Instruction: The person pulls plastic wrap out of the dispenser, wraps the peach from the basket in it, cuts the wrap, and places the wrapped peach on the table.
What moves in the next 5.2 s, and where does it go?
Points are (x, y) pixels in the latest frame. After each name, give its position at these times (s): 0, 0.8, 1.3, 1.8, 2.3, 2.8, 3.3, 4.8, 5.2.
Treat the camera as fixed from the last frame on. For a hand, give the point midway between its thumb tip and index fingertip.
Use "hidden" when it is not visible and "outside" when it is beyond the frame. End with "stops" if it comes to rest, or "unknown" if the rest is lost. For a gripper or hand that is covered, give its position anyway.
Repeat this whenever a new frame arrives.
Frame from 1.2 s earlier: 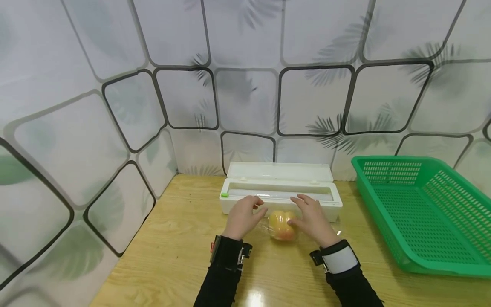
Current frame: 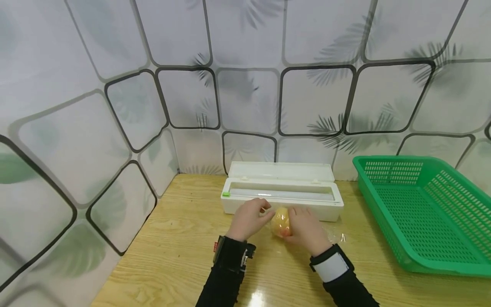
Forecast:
yellow-pink peach: (283, 222) (291, 186) (273, 180) (258, 182) (240, 176) stops
clear plastic wrap sheet: (285, 223) (286, 182) (266, 172) (250, 176) (247, 178) (250, 180) (250, 179) (246, 177) (245, 177)
left hand: (272, 210) (279, 197) (269, 185) (258, 182) (235, 176) stops
right hand: (286, 226) (294, 193) (283, 195) (269, 206) (298, 193) (307, 186) (303, 196) (306, 194) (310, 192)

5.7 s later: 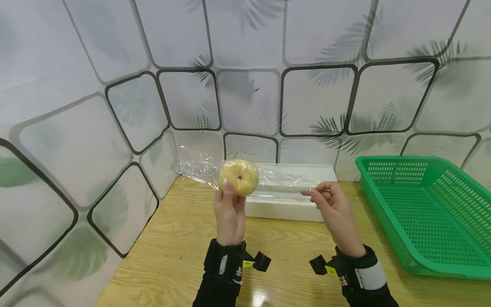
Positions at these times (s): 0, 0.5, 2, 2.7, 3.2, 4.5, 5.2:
yellow-pink peach: (239, 177) (239, 178) (238, 179) (248, 182) (244, 180) (247, 181) (262, 184)
clear plastic wrap sheet: (245, 179) (245, 179) (251, 183) (255, 182) (253, 181) (252, 181) (259, 182)
left hand: (233, 177) (233, 177) (232, 178) (240, 180) (237, 179) (239, 181) (254, 183)

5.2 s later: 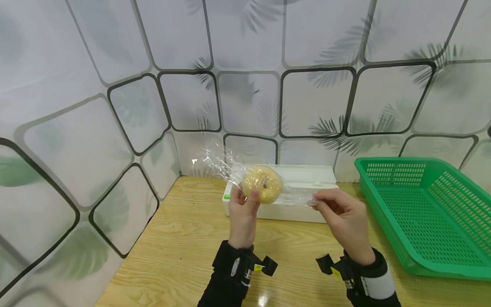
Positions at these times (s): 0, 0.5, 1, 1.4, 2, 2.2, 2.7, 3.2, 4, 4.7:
yellow-pink peach: (262, 184) (273, 188) (282, 193) (285, 195) (282, 194) (284, 194) (286, 196) (291, 199) stops
clear plastic wrap sheet: (259, 182) (264, 181) (270, 183) (270, 183) (267, 181) (268, 181) (270, 181) (279, 185) (292, 187) (306, 194)
left hand: (254, 183) (266, 188) (278, 193) (281, 194) (278, 193) (279, 193) (281, 194) stops
right hand: (314, 200) (314, 200) (313, 199) (307, 200) (296, 200) (296, 202) (294, 204) (300, 191) (295, 197) (294, 195)

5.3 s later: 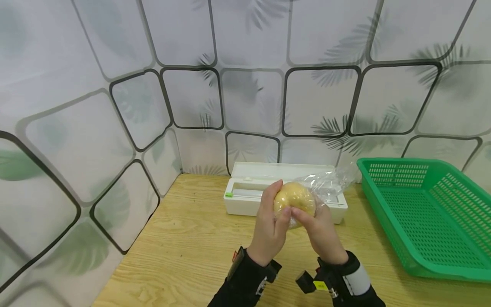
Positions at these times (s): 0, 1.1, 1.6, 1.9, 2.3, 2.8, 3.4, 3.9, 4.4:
yellow-pink peach: (294, 201) (296, 201) (297, 202) (308, 197) (314, 191) (308, 193) (304, 193) stops
clear plastic wrap sheet: (311, 193) (312, 193) (313, 193) (325, 188) (327, 192) (316, 194) stops
left hand: (286, 194) (284, 192) (285, 194) (285, 194) (304, 217) (289, 212) (288, 214) (290, 214) (294, 214)
right hand: (289, 200) (293, 198) (292, 201) (306, 193) (316, 186) (310, 186) (306, 188) (302, 190) (302, 193)

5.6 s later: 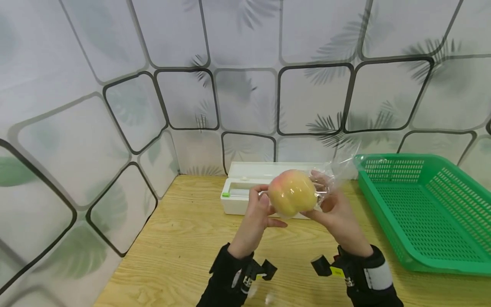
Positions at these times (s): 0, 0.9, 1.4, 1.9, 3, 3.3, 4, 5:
yellow-pink peach: (292, 193) (278, 193) (263, 186) (265, 190) (256, 189) (256, 187) (253, 189) (252, 185)
clear plastic wrap sheet: (311, 185) (296, 185) (285, 185) stops
left hand: (269, 190) (270, 185) (258, 183) (257, 184) (251, 185) (250, 185) (242, 183) (245, 180)
right hand: (304, 189) (297, 196) (321, 185) (340, 187) (360, 186) (345, 196) (359, 196) (339, 210)

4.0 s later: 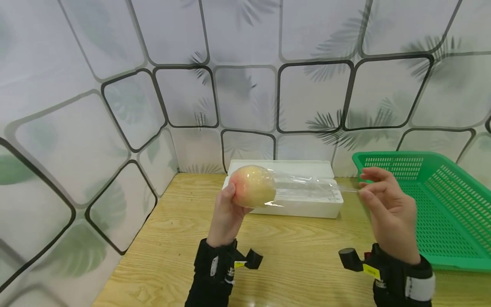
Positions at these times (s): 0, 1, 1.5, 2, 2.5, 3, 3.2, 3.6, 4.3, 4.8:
yellow-pink peach: (252, 186) (252, 182) (256, 186) (260, 189) stops
clear plastic wrap sheet: (288, 187) (288, 183) (290, 191) (294, 195) stops
left hand: (241, 180) (244, 177) (249, 183) (254, 184) stops
right hand: (357, 192) (338, 206) (332, 204) (321, 207) (335, 196) (327, 209) (323, 213) (337, 204) (341, 196) (342, 194)

